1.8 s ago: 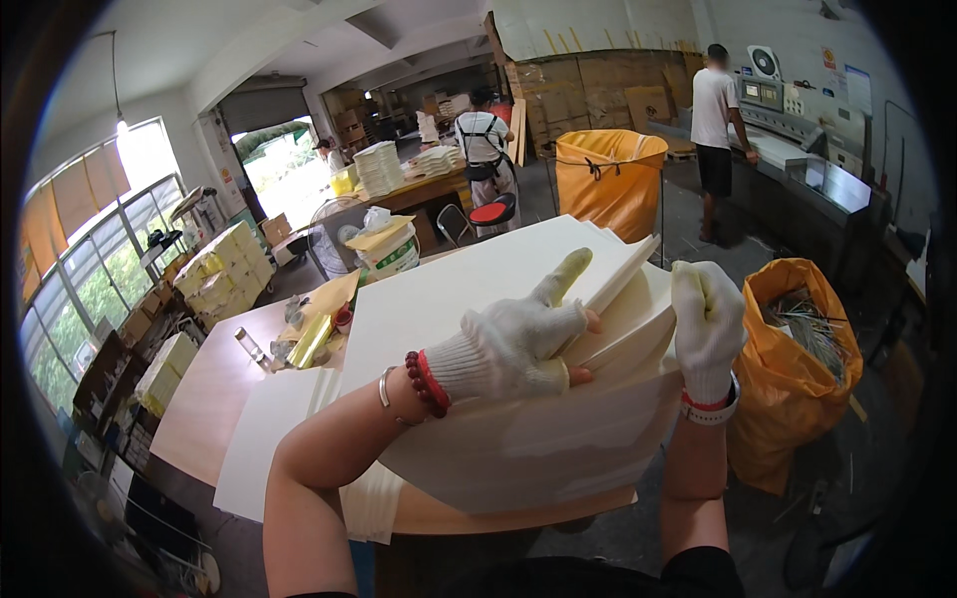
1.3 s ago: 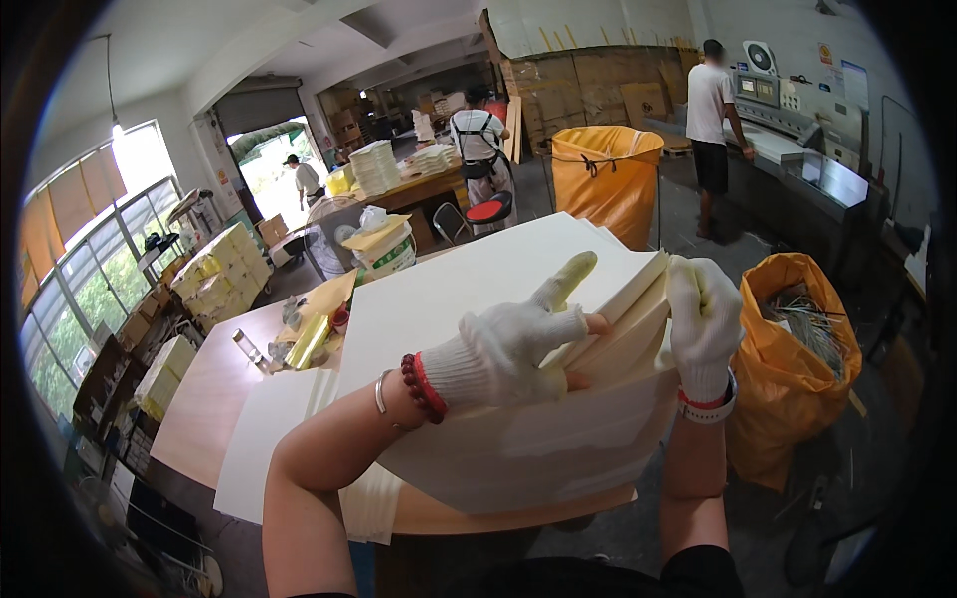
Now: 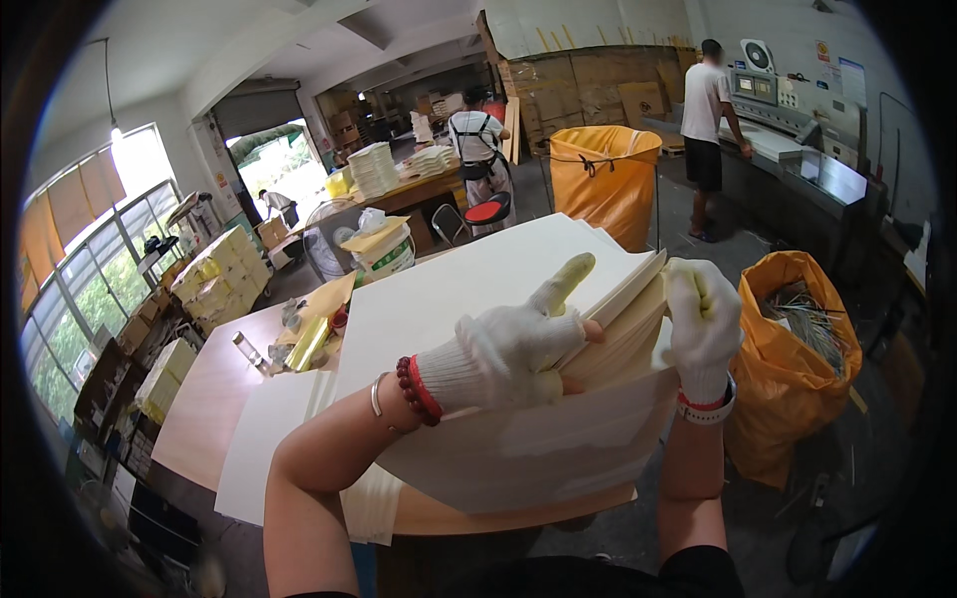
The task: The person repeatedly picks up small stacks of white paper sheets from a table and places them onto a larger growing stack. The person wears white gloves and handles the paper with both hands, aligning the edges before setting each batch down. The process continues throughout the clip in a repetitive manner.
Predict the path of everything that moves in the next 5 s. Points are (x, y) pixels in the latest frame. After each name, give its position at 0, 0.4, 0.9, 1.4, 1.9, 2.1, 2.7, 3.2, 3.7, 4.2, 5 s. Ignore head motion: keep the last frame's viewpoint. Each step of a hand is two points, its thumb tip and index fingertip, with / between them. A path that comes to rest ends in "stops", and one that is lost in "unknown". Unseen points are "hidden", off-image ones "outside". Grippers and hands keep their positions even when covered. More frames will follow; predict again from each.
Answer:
batch of white paper sheets: (490, 302) (497, 296) (505, 278) (434, 353) (265, 419) (278, 440) (266, 433) stops
batch of white paper sheets: hidden hidden hidden hidden (525, 315) (525, 315) (525, 315) (506, 312) (504, 309) (495, 311) (494, 309)
left hand: (568, 382)/(598, 338) (572, 362)/(601, 300) (368, 317)/(350, 278) (315, 435)/(325, 411) (234, 499)/(234, 488) (247, 497)/(246, 489) (384, 444)/(383, 408) (559, 367)/(565, 359) (569, 379)/(556, 339) (567, 392)/(578, 334) (567, 383)/(587, 329)
right hand: (674, 271)/(672, 278) (680, 251)/(657, 273) (662, 289)/(640, 271) (659, 258)/(645, 272) (668, 256)/(658, 270) (671, 256)/(660, 272) (714, 337)/(705, 322) (640, 280)/(658, 288) (665, 268)/(675, 300) (672, 266)/(673, 295) (670, 274)/(667, 276)

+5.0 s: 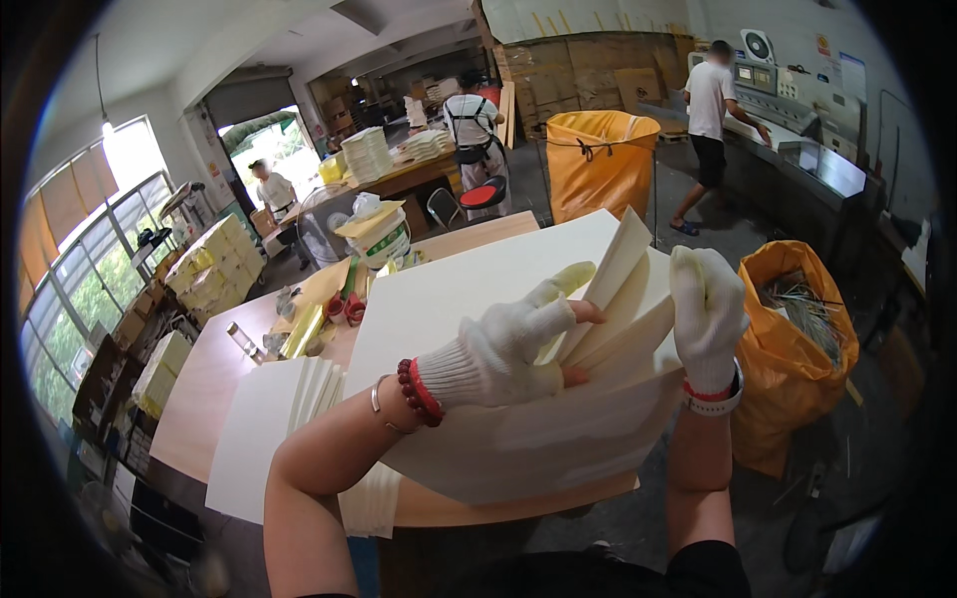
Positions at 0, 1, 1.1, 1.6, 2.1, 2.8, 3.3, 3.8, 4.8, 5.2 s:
left hand: (575, 375)/(597, 318) (575, 369)/(590, 328) (578, 378)/(586, 329) (567, 378)/(596, 333) (545, 365)/(604, 339) (555, 369)/(600, 341) (570, 375)/(604, 338) (580, 364)/(593, 328) (572, 374)/(614, 335) (575, 374)/(604, 337)

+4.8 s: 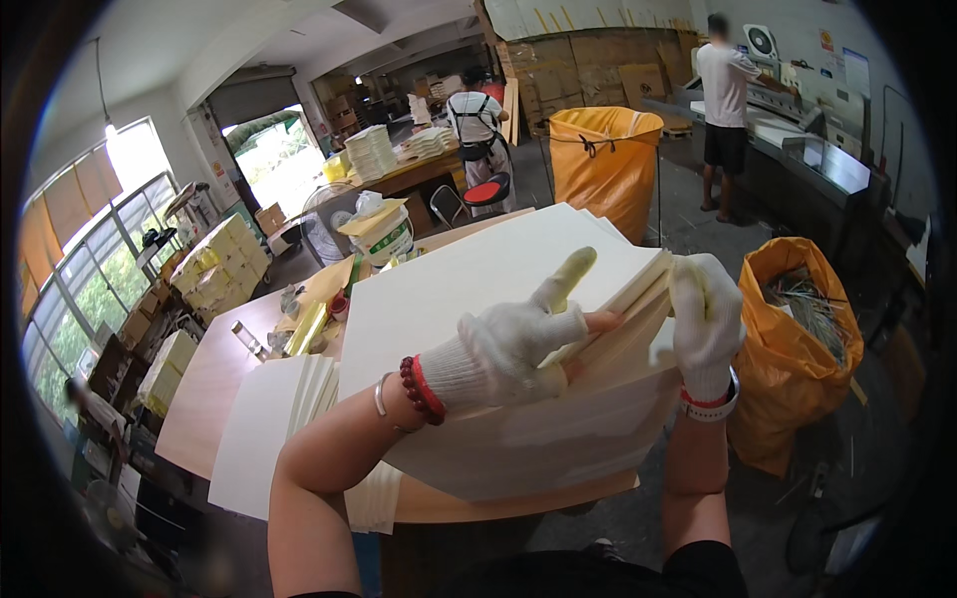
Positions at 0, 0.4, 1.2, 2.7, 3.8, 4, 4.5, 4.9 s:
batch of white paper sheets: (493, 296) (494, 296) (493, 297) (243, 410) (255, 424) stops
left hand: (568, 371)/(611, 332) (572, 371)/(601, 335) (564, 376)/(607, 331) (222, 495)/(225, 484) (559, 371)/(558, 355) (562, 372)/(564, 358) (572, 388)/(544, 361) (568, 393)/(595, 326)
right hand: (677, 270)/(676, 276) (676, 272)/(675, 272) (682, 279)/(686, 267) (669, 248)/(659, 264) (702, 334)/(692, 324) (685, 307)/(678, 282) (673, 266)/(673, 288) (665, 271)/(668, 283)

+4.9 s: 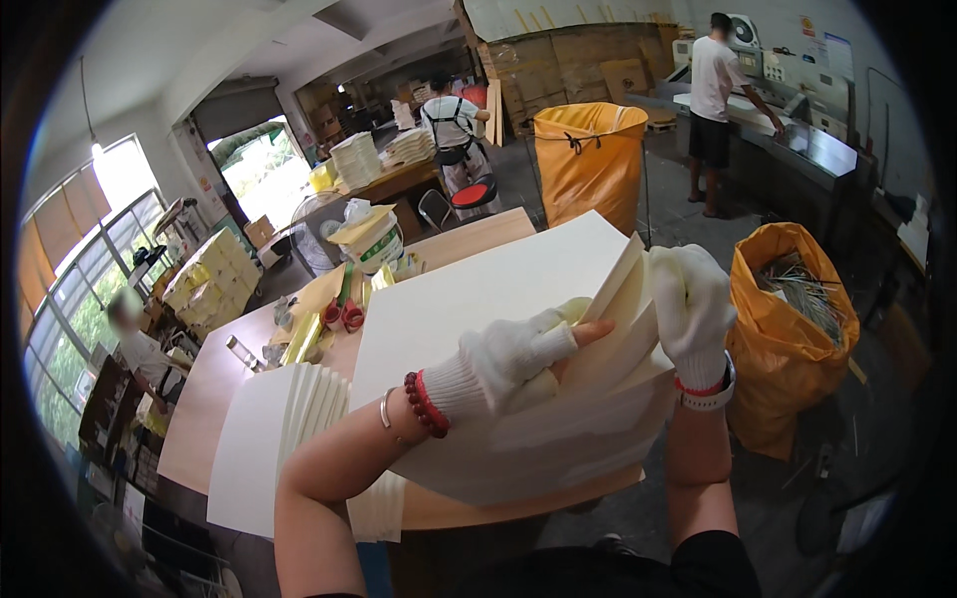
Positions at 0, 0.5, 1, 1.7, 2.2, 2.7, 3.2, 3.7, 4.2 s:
left hand: (567, 391)/(590, 322) (563, 374)/(581, 328) (568, 379)/(592, 322) (568, 373)/(596, 328) (576, 376)/(575, 332) (571, 370)/(597, 338) (569, 385)/(603, 339) (556, 368)/(600, 340) (574, 383)/(604, 333)

